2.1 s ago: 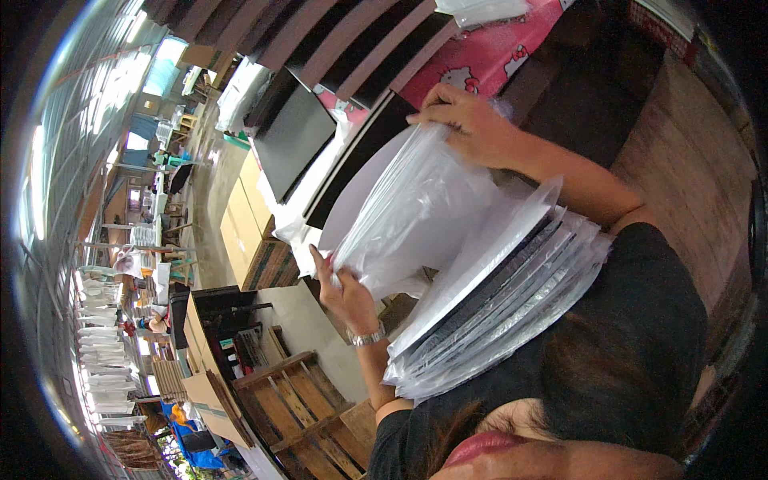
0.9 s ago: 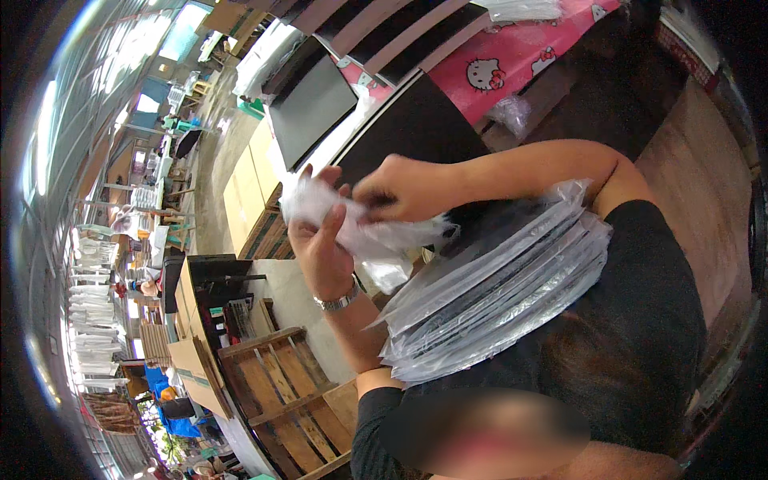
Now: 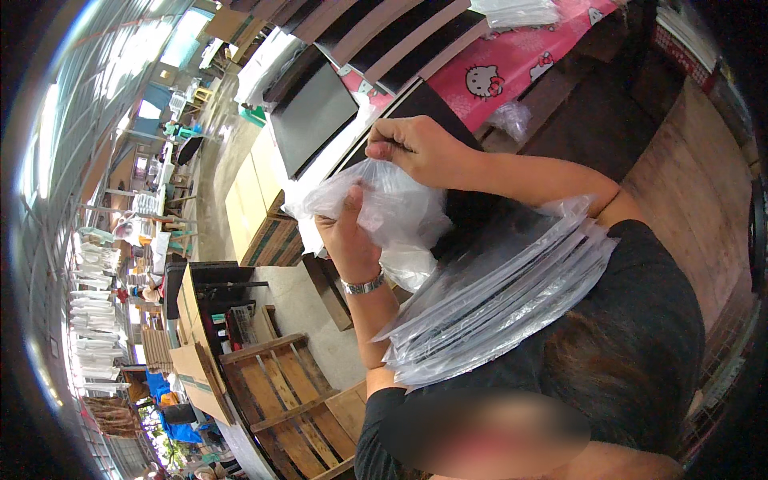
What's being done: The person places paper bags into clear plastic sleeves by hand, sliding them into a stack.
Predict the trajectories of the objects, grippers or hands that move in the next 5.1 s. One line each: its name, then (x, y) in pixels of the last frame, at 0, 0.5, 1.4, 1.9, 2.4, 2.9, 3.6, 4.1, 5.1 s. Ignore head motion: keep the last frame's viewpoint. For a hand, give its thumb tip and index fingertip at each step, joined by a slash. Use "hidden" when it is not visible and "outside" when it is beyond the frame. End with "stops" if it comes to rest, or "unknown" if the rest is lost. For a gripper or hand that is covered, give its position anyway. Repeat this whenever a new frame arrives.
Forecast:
bunch of clear plastic sleeves: (386, 216) (399, 225) (403, 219) (405, 214) (423, 222) (420, 211) (417, 237) (418, 234) (392, 307)
flat black and white paper bag: (422, 108) (422, 108) (422, 108) (422, 108) (422, 108) (422, 108) (422, 108) (422, 108) (444, 231)
left hand: (356, 190)/(346, 180) (344, 174)/(354, 163) (365, 189)/(351, 181) (363, 179)/(351, 198) (393, 191)/(392, 186) (394, 183)/(371, 164) (385, 303)/(392, 289) (358, 279)/(375, 266) (411, 272)/(409, 271)
right hand: (369, 158)/(376, 149) (373, 165)/(377, 155) (375, 162)/(388, 156) (391, 150)/(389, 146) (368, 127)/(378, 138) (375, 138)/(386, 139) (447, 127)/(433, 127) (464, 144)/(441, 142) (514, 183)/(507, 182)

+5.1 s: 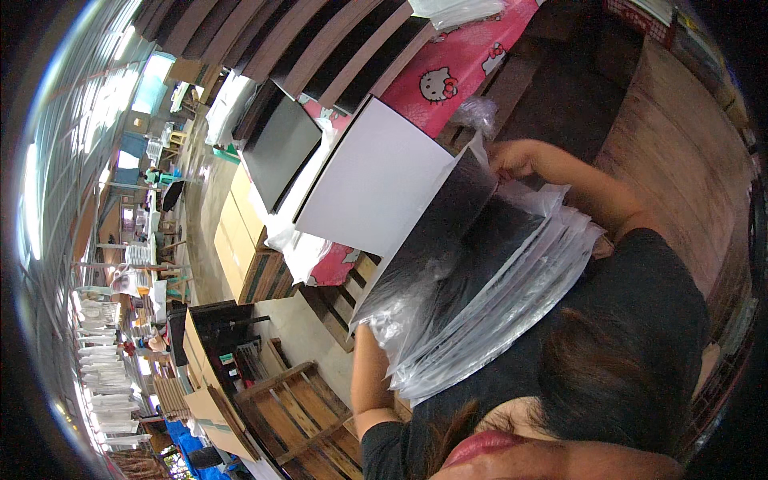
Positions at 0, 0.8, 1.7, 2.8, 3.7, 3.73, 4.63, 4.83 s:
bunch of clear plastic sleeves: (390, 322) (349, 267) (409, 246) (356, 229) (395, 280) (385, 283) (378, 238) (377, 258)
flat black and white paper bag: (426, 240) (470, 255) (470, 255) (470, 255) hidden hidden hidden hidden
flat black and white paper bag: (374, 180) (374, 180) (374, 180) (399, 202) (458, 258) (449, 265) stops
left hand: (402, 284)/(401, 284) (325, 259)/(285, 235) (340, 314)/(352, 289) (314, 238)/(295, 226) (414, 283)/(409, 278) (406, 283)/(401, 275) (345, 221)/(331, 217) (322, 248)/(334, 236)
right hand: (488, 180)/(481, 181) (330, 213)/(297, 183) (402, 148)/(398, 167) (410, 115)/(373, 93) (494, 176)/(493, 173) (480, 172)/(478, 167) (333, 186)/(343, 185) (371, 228)/(376, 233)

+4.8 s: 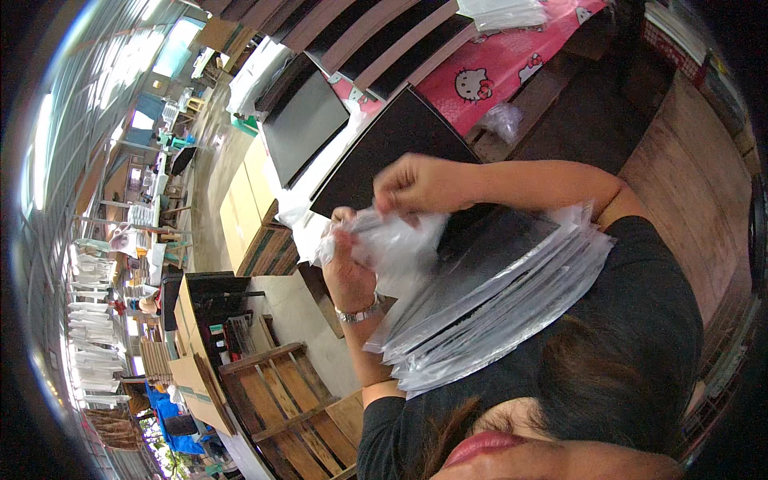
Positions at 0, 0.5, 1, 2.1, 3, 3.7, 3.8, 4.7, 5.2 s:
bunch of clear plastic sleeves: (390, 246) (395, 252) (418, 222) (400, 299) (380, 242) (397, 232) (400, 231) (378, 254) (372, 235)
flat black and white paper bag: (396, 144) (396, 144) (396, 144) (443, 234) (465, 261) stops
flat black and white paper bag: hidden hidden hidden (434, 214) (434, 214) (434, 214) (434, 214) (434, 214) (414, 188)
left hand: (335, 229)/(348, 218) (354, 293)/(366, 286) (375, 286)/(380, 263) (423, 275)/(420, 269) (346, 223)/(315, 201) (372, 204)/(343, 192) (368, 206)/(355, 196) (327, 287)/(337, 280) (319, 223)/(306, 210)
right hand: (390, 215)/(393, 220) (449, 188)/(449, 188) (435, 104)/(420, 96) (505, 188)/(494, 185) (364, 205)/(353, 195) (351, 175)/(353, 170) (356, 183)/(359, 182) (442, 182)/(443, 184) (431, 109)/(404, 90)

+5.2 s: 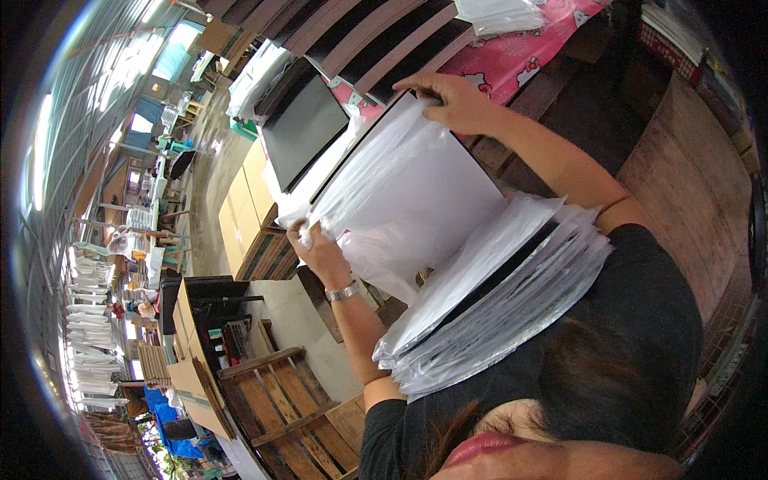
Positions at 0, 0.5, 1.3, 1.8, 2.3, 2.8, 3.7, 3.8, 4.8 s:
bunch of clear plastic sleeves: (372, 240) (390, 287) (371, 252) (392, 231) (399, 225) (395, 221) (396, 258) (402, 246) (425, 235)
flat black and white paper bag: (414, 192) (442, 226) (462, 266) stops
left hand: (319, 228)/(305, 215) (356, 270)/(361, 277) (354, 260)/(327, 216) (359, 210)/(356, 202) (357, 207)/(353, 201) (347, 200)/(342, 209) (325, 229)/(345, 234) (331, 227)/(350, 232) (369, 292)/(377, 284)
right hand: (429, 114)/(403, 96) (478, 159)/(468, 155) (383, 241)/(344, 214) (361, 187)/(365, 180) (371, 187)/(373, 183) (363, 165)/(376, 166) (387, 242)/(352, 206) (371, 223)/(361, 205) (452, 140)/(441, 159)

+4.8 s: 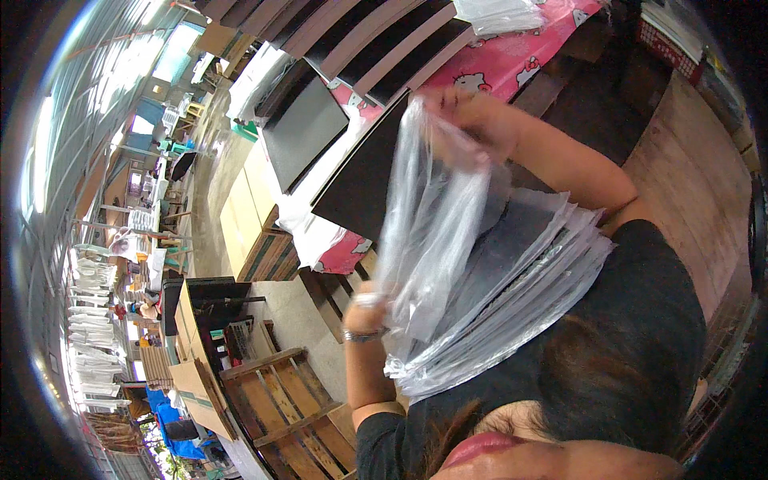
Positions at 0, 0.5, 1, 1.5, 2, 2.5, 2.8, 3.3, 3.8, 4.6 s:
bunch of clear plastic sleeves: (426, 234) (387, 258) (382, 244) (382, 293) (392, 303) (334, 294) (386, 249) (393, 236) (403, 231) (437, 221)
flat black and white paper bag: (366, 180) (366, 180) (426, 191) (440, 223) (461, 260) (465, 263) (471, 259) stops
left hand: (370, 291)/(379, 284) (330, 279)/(347, 251) (311, 233)/(308, 228) (347, 278)/(351, 279) (410, 283)/(404, 279) (304, 295)/(285, 281) (371, 224)/(353, 200) (356, 209)/(349, 200) (361, 205)/(348, 193) (400, 292)/(401, 287)
right hand: (453, 139)/(441, 158) (464, 195)/(456, 194) (424, 116)/(398, 97) (472, 155)/(461, 150) (511, 189)/(514, 189) (510, 201)/(506, 195) (415, 165)/(404, 153) (359, 188)/(363, 180) (346, 169)/(352, 167) (438, 151)/(425, 155)

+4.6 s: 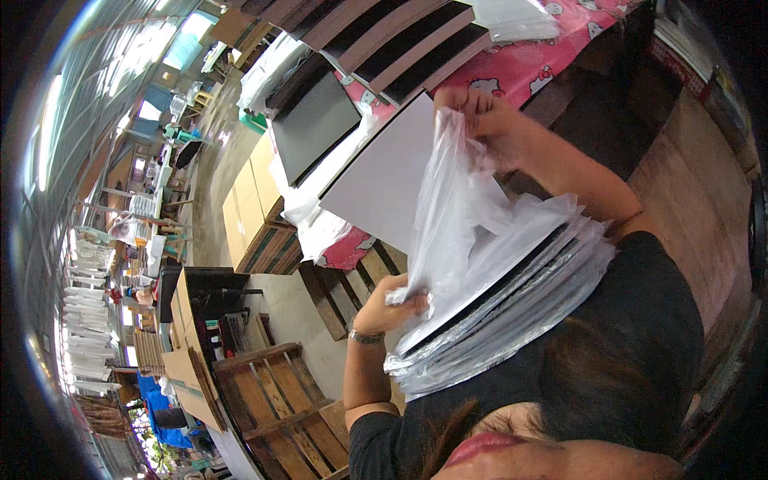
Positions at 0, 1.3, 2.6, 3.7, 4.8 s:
bunch of clear plastic sleeves: (446, 222) (387, 276) (387, 237) (397, 265) (385, 227)
flat black and white paper bag: (390, 174) (442, 217) (484, 260) stops
flat black and white paper bag: hidden (392, 154) (392, 154) (392, 154) (436, 188)
left hand: (403, 292)/(404, 286) (346, 269)/(346, 264) (359, 216)/(337, 194) (369, 303)/(378, 284) (326, 219)/(315, 207)
right hand: (455, 152)/(441, 155) (482, 156)/(470, 151) (372, 205)/(373, 195) (469, 196)/(461, 201) (448, 120)/(423, 96)

